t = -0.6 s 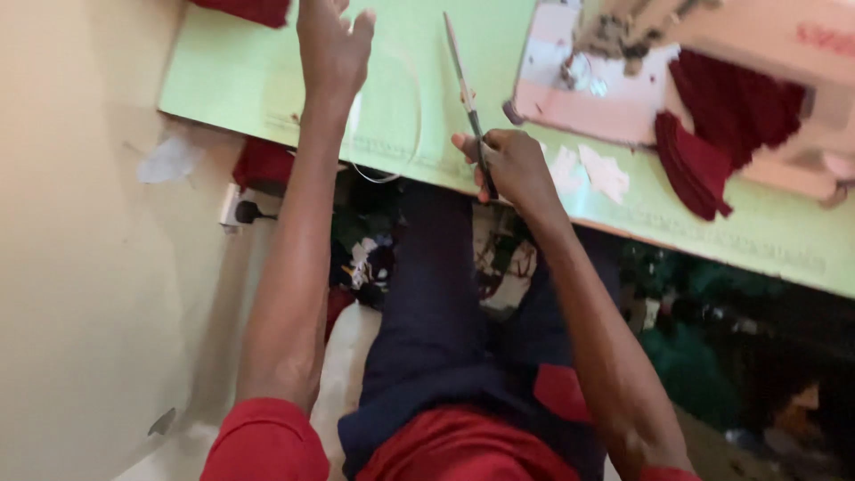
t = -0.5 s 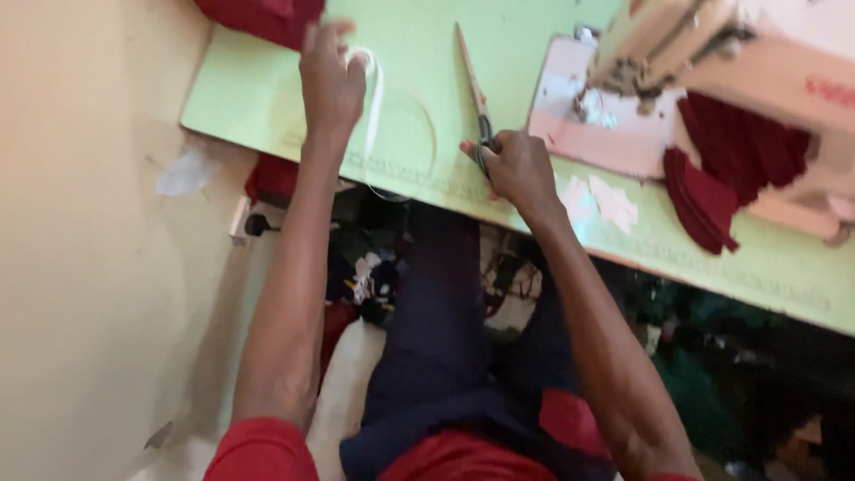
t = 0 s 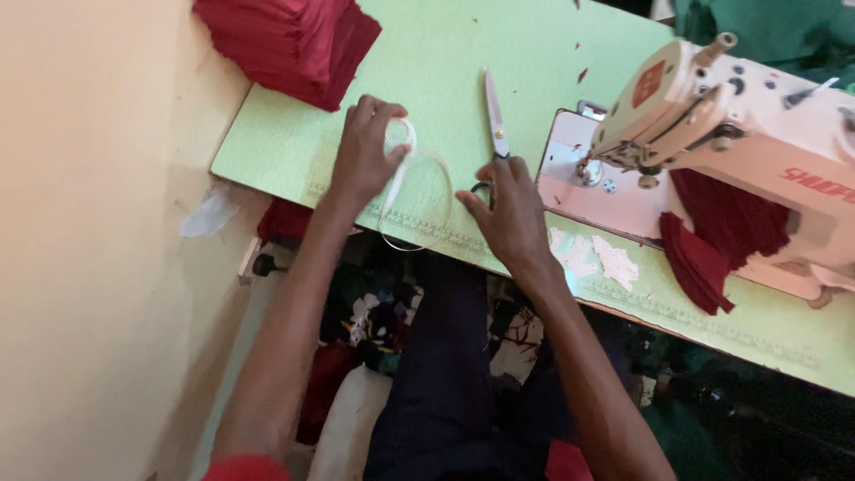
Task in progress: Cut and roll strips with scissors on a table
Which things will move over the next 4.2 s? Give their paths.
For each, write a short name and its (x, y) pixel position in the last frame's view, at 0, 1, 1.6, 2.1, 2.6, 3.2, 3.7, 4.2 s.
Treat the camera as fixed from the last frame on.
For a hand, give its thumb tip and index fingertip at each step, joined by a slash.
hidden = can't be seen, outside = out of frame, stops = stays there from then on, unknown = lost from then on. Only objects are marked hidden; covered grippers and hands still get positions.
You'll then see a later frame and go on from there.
black-handled scissors: (500, 144) (519, 172) stops
roll of white tape: (399, 134) (639, 330) (646, 360) (788, 433) outside outside stops
pile of small white strips: (594, 259) (594, 259) (594, 259) (594, 259) (594, 259) (594, 259) (594, 259) (639, 260)
left hand: (402, 154)/(404, 119) (614, 327)/(620, 291) (650, 368)/(651, 357) (728, 409)/(726, 384) (663, 434)/(667, 413) (604, 425)/(608, 410) (555, 314)/(551, 262) (597, 332)/(618, 278)
right hand: (459, 196)/(483, 179) (598, 404)/(572, 388) (641, 418)/(633, 399) (732, 418)/(741, 389) outside outside (585, 342)/(617, 313) (585, 325)/(621, 282)

